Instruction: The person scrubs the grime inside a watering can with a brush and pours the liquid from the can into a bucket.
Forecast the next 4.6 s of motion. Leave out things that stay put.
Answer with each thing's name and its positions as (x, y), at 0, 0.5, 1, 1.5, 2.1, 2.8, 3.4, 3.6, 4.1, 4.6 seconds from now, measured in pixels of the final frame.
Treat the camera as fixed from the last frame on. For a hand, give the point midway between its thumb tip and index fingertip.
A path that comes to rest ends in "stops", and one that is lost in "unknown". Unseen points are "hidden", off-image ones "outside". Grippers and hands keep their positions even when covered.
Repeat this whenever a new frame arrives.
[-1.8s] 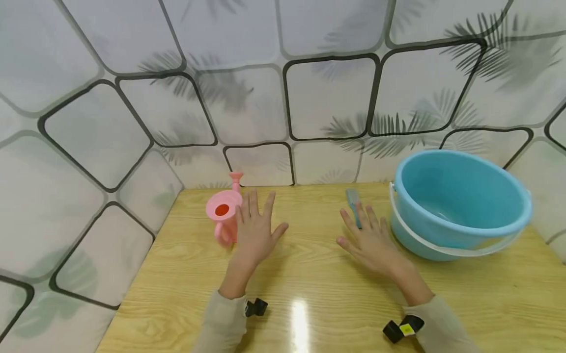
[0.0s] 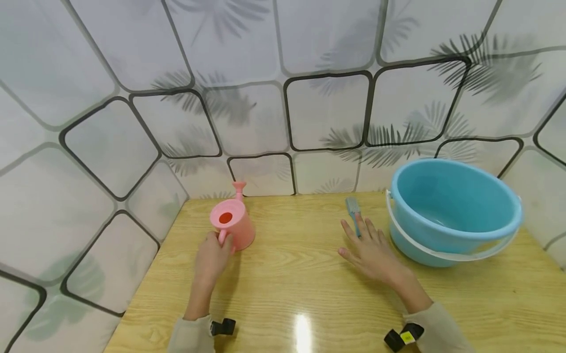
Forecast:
pink watering can: (233, 223) (232, 222) (235, 222) (247, 217) (263, 209) (283, 204) (286, 207) (284, 208) (282, 209) (289, 210)
blue scrub brush: (355, 214) (355, 214) (355, 214) (355, 214) (355, 214) (354, 215) (351, 216) (356, 214) (345, 200) (327, 218)
left hand: (227, 238) (233, 238) (237, 237) (247, 236) (263, 236) (282, 229) (286, 228) (283, 229) (282, 233) (289, 233)

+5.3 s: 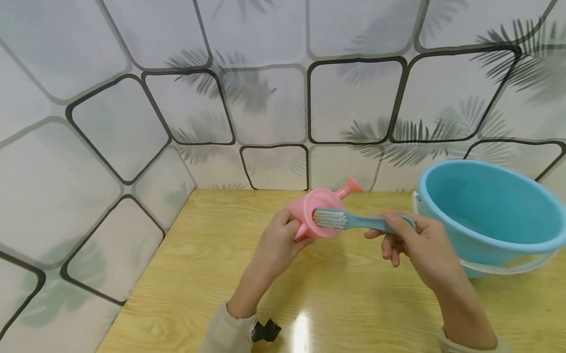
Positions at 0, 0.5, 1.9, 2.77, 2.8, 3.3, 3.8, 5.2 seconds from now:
pink watering can: (317, 213) (320, 215) (332, 222) (327, 218) (327, 218) (331, 224) (326, 219) (336, 221)
blue scrub brush: (361, 222) (363, 219) (345, 240) (338, 245) (338, 245) (342, 238) (338, 233) (350, 237)
left hand: (309, 238) (311, 241) (323, 246) (314, 241) (314, 241) (318, 245) (313, 244) (325, 250)
right hand: (376, 219) (375, 220) (348, 251) (344, 248) (343, 249) (351, 248) (355, 243) (373, 251)

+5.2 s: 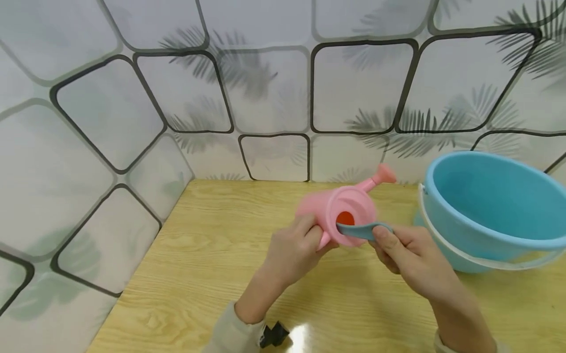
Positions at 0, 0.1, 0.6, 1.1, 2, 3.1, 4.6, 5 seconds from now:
blue scrub brush: (356, 231) (352, 228) (352, 229) (354, 230) (354, 231) (355, 226) stops
right hand: (379, 246) (378, 243) (367, 241) (365, 238) (371, 239) (365, 231) stops

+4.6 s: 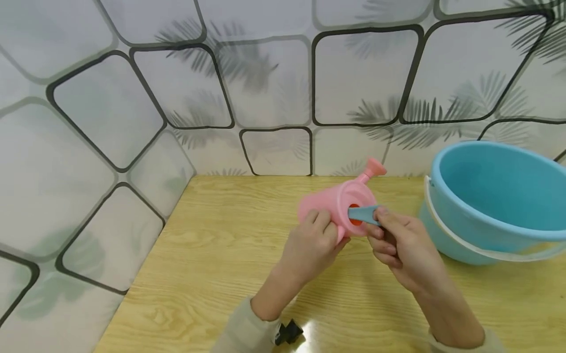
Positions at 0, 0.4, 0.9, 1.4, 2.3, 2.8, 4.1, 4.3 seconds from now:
pink watering can: (341, 208) (341, 210) (345, 214) (355, 221) (343, 219) (330, 221) (335, 227) (335, 227)
blue scrub brush: (361, 214) (359, 217) (363, 220) (367, 227) (367, 225) (357, 227) (352, 237) (358, 238)
left hand: (336, 235) (335, 239) (339, 242) (344, 250) (330, 247) (319, 250) (325, 254) (324, 255)
right hand: (376, 220) (373, 221) (383, 224) (382, 233) (392, 230) (378, 232) (372, 245) (387, 246)

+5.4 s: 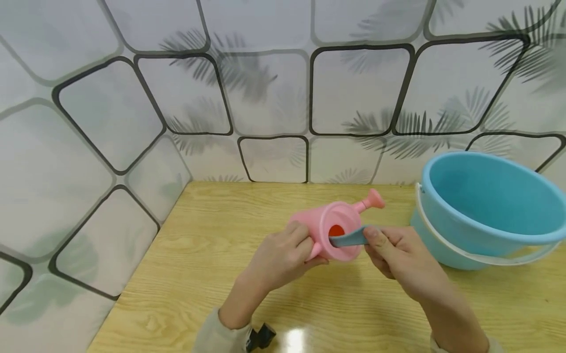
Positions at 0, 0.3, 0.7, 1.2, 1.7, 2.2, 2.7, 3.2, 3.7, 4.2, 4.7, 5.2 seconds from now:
right hand: (369, 245) (367, 242) (353, 241) (355, 245) (376, 258) (370, 242) (355, 243) (357, 241) (357, 242) (364, 240) (358, 243) (368, 249)

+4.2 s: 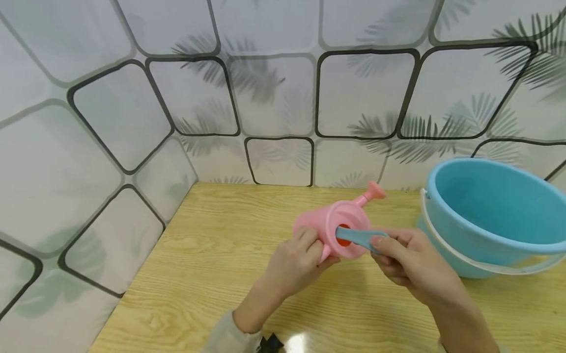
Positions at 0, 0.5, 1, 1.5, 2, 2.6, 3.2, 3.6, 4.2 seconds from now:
pink watering can: (334, 228) (338, 231) (337, 231) (338, 237) (341, 241) (329, 225) (327, 220) stops
blue scrub brush: (354, 236) (353, 239) (354, 242) (355, 249) (356, 254) (346, 230) (346, 227) (337, 231) (339, 229)
left hand: (329, 257) (333, 260) (331, 260) (332, 265) (335, 269) (320, 249) (317, 245) stops
right hand: (371, 247) (365, 249) (375, 256) (373, 263) (372, 267) (361, 244) (356, 233) (342, 238) (352, 235)

